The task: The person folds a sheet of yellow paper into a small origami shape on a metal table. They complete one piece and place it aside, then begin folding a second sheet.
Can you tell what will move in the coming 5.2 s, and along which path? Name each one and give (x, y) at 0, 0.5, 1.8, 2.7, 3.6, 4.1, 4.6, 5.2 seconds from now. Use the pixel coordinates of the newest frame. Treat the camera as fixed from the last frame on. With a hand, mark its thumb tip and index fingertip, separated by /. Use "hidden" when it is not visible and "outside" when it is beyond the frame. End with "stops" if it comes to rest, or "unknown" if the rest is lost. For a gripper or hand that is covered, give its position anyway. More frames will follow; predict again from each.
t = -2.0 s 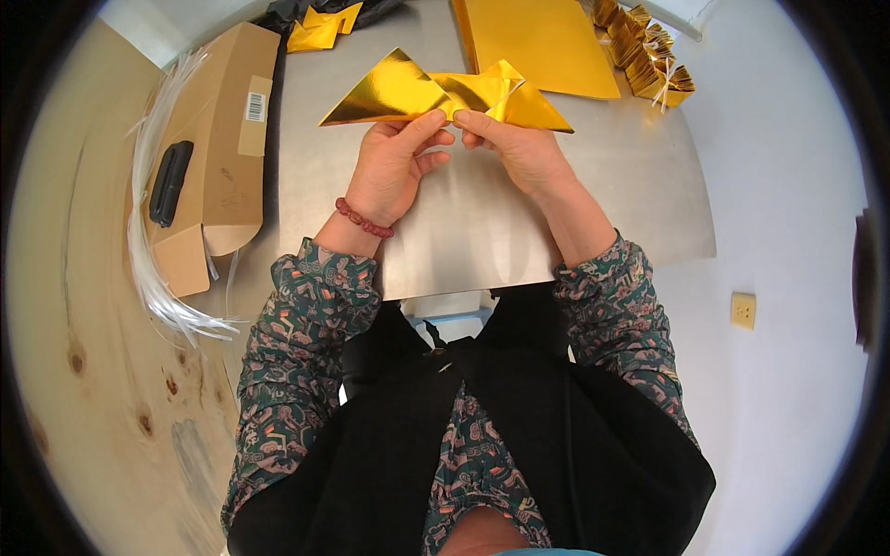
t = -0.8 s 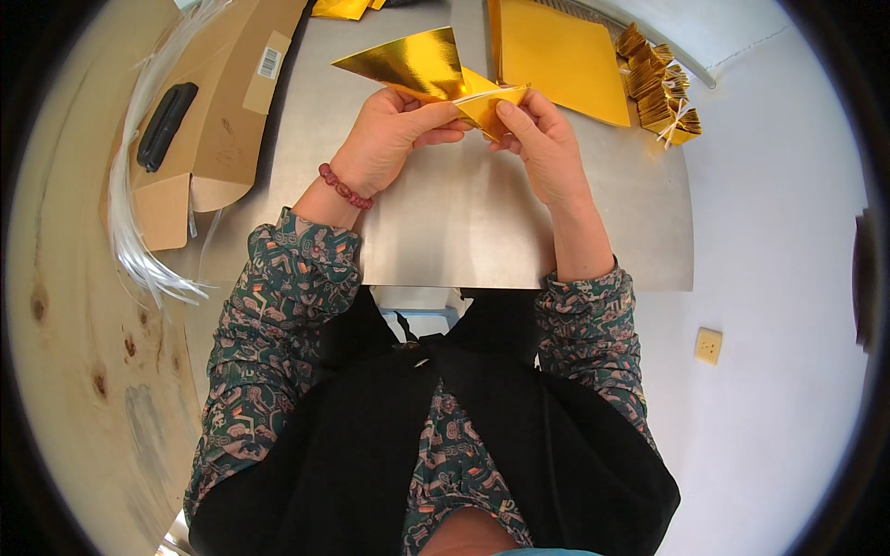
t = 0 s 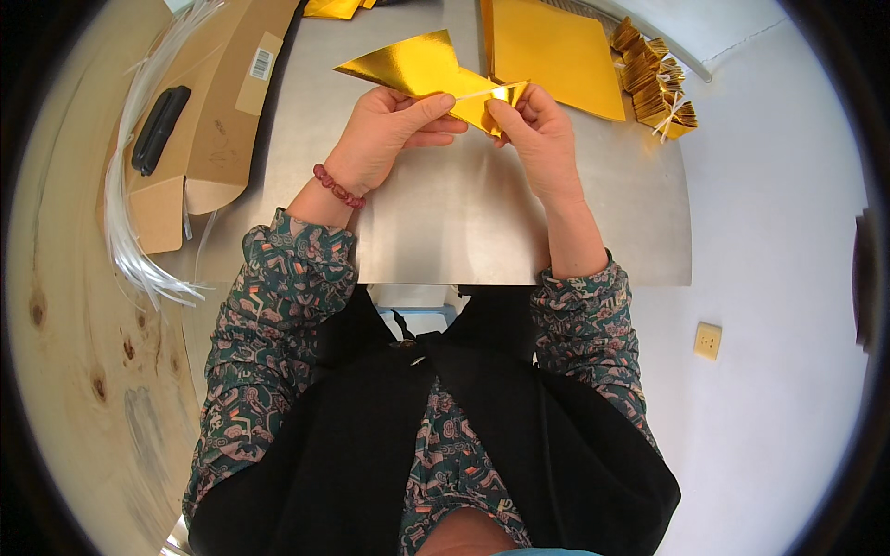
partly folded gold foil paper: (449, 83) (444, 82) (461, 99) (467, 107) (456, 98) (450, 94) (458, 103) (464, 107)
left hand: (444, 95)/(450, 90) (436, 92)/(446, 92) (449, 112)/(458, 103) (456, 124)/(464, 115) (448, 116)/(459, 108) (447, 111)/(454, 101) (452, 121)/(461, 109) (457, 127)/(464, 113)
right hand: (493, 101)/(494, 99) (493, 101)/(488, 97) (525, 95)/(519, 109) (538, 98)/(527, 115) (507, 117)/(503, 124) (503, 127)/(498, 120) (519, 110)/(508, 112) (523, 108)/(514, 112)

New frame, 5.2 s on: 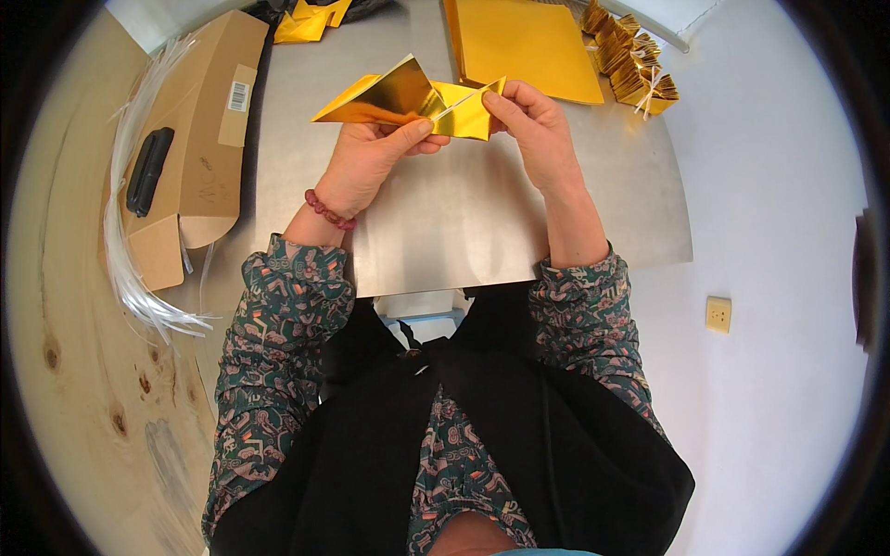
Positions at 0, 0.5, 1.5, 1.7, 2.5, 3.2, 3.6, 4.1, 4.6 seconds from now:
partly folded gold foil paper: (428, 103) (429, 107) (422, 96) (423, 95) (417, 90) (430, 84) (432, 91) (436, 94) (426, 83)
left hand: (424, 123)/(430, 109) (429, 129)/(435, 116) (416, 114)/(425, 109) (416, 114)/(424, 111) (411, 106)/(423, 105) (436, 119)/(445, 106) (436, 118)/(438, 119) (421, 98)/(439, 110) (409, 87)/(429, 92)
right hand: (488, 94)/(480, 100) (507, 84)/(495, 98) (483, 105)/(480, 111) (486, 109)/(481, 109) (474, 114)/(466, 113) (469, 115)/(463, 108) (477, 111)/(484, 88) (447, 132)/(458, 116) (461, 119)/(468, 105)

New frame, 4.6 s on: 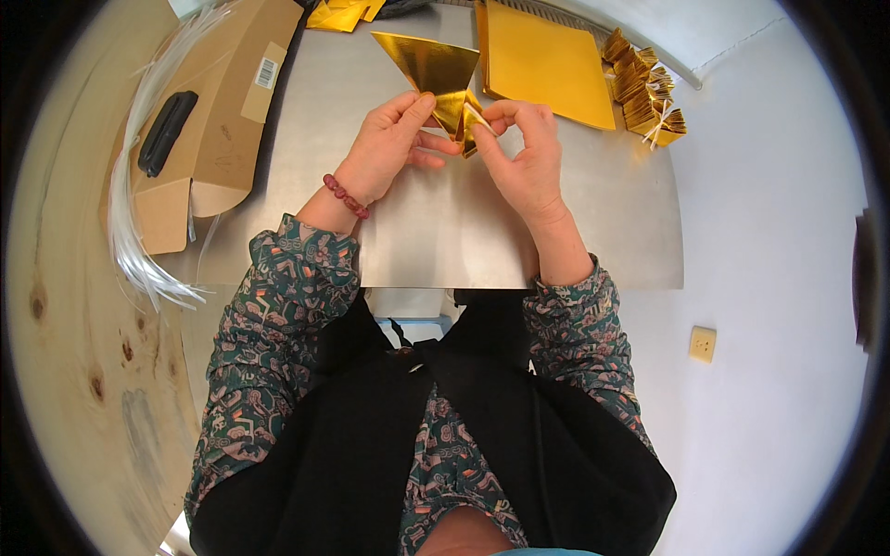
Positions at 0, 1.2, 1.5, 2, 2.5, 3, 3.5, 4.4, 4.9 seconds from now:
partly folded gold foil paper: (449, 95) (450, 100) (426, 84) (434, 90) (432, 95) (436, 99) (439, 100) (426, 94) (421, 89)
left hand: (432, 96)/(451, 104) (444, 117)/(449, 107) (417, 95)/(428, 87) (429, 106)/(435, 103) (433, 109)/(442, 109) (437, 112)/(445, 111) (438, 115)/(448, 113) (421, 107)/(434, 104) (419, 101)/(431, 100)
right hand: (478, 133)/(486, 121) (470, 128)/(483, 97) (469, 117)/(473, 97) (474, 114)/(472, 110) (469, 115)/(475, 118) (481, 109)/(490, 123) (495, 103)/(501, 125) (470, 117)/(477, 132) (464, 127)/(465, 141)

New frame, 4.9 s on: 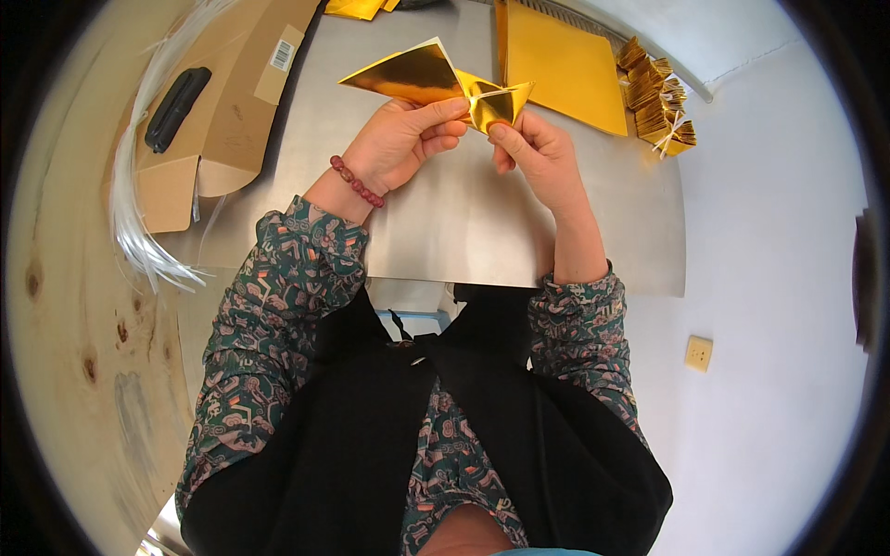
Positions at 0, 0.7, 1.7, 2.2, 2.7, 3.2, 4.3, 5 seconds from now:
partly folded gold foil paper: (453, 86) (468, 93) (478, 91) (477, 92) (490, 85) (472, 92) (474, 100) (482, 145)
left hand: (451, 97)/(462, 98) (470, 104)/(480, 104) (468, 103)/(476, 110) (425, 74)/(434, 81) (421, 86)/(437, 107) (468, 104)/(476, 142) (479, 123)/(486, 135) (477, 169)/(475, 173)
right hand: (494, 126)/(494, 140) (485, 123)/(484, 127) (494, 123)/(490, 129) (495, 121)/(494, 130) (507, 118)/(506, 131) (492, 126)/(487, 133) (483, 138)/(474, 126) (499, 170)/(486, 153)

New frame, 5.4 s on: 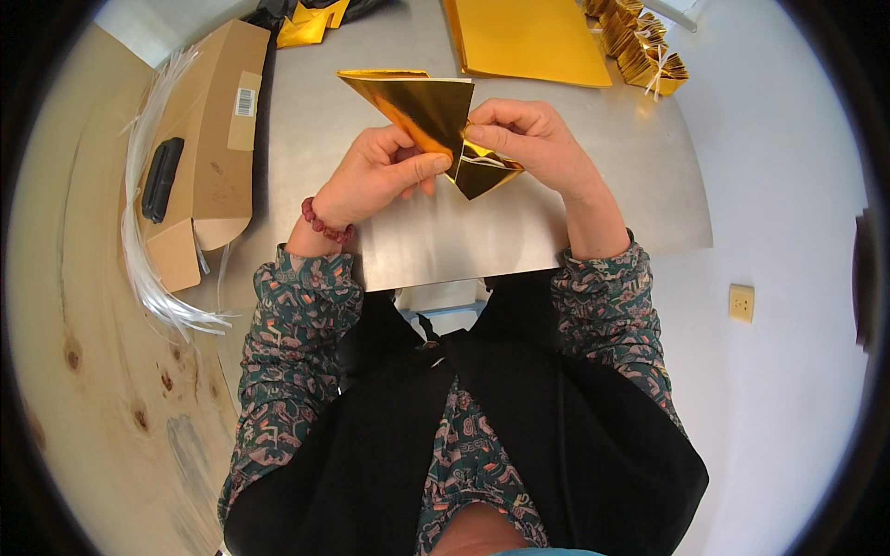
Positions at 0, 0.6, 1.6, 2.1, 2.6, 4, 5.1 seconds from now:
partly folded gold foil paper: (444, 129) (448, 132) (467, 158) (475, 159) (439, 121) (423, 106) (439, 78)
left hand: (443, 158)/(448, 159) (448, 165)/(452, 163) (464, 194)/(467, 191) (473, 197)/(477, 194) (398, 106)/(415, 85) (400, 101)/(411, 112) (427, 130)/(428, 124)
right hand: (471, 135)/(462, 142) (475, 138)/(461, 133) (472, 130)/(460, 126) (482, 134)/(479, 135) (527, 71)/(481, 81) (467, 136)/(447, 105) (476, 124)/(470, 117)

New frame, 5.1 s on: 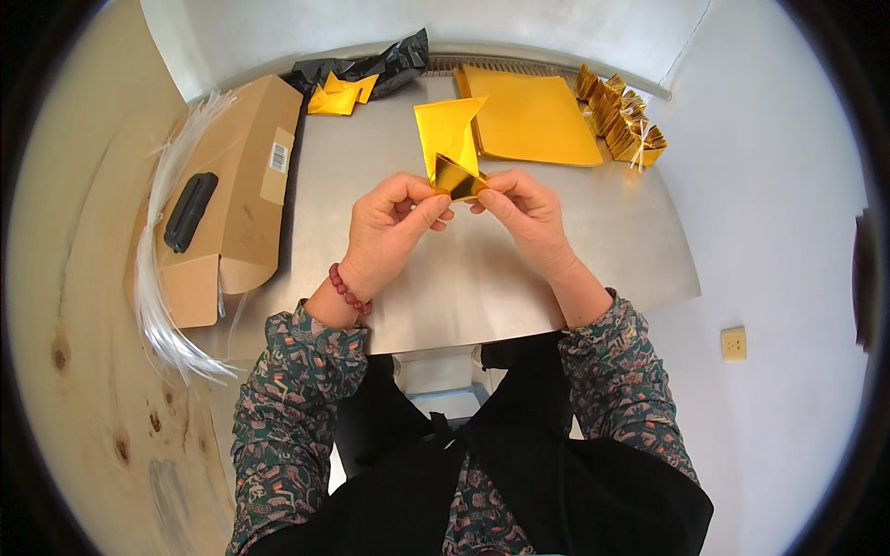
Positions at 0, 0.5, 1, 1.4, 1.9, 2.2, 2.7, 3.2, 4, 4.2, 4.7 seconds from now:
partly folded gold foil paper: (453, 156) (449, 169) (445, 175) (438, 177) (437, 184) (436, 186) (434, 184) (436, 186) (427, 182) stops
left hand: (441, 202)/(442, 198) (441, 198)/(435, 191) (443, 204)/(441, 200) (435, 200)/(439, 190) (435, 203)/(442, 195) (433, 204)/(442, 200) (424, 197)/(439, 198) (422, 195)/(438, 194) (414, 195)/(426, 199) stops
right hand: (483, 199)/(477, 193) (477, 197)/(473, 196) (478, 201)/(473, 184) (478, 199)/(473, 183) (481, 195)/(473, 186) (480, 196)/(474, 188) (477, 195)/(471, 191) (476, 195)/(471, 196) (458, 217)/(450, 218) stops

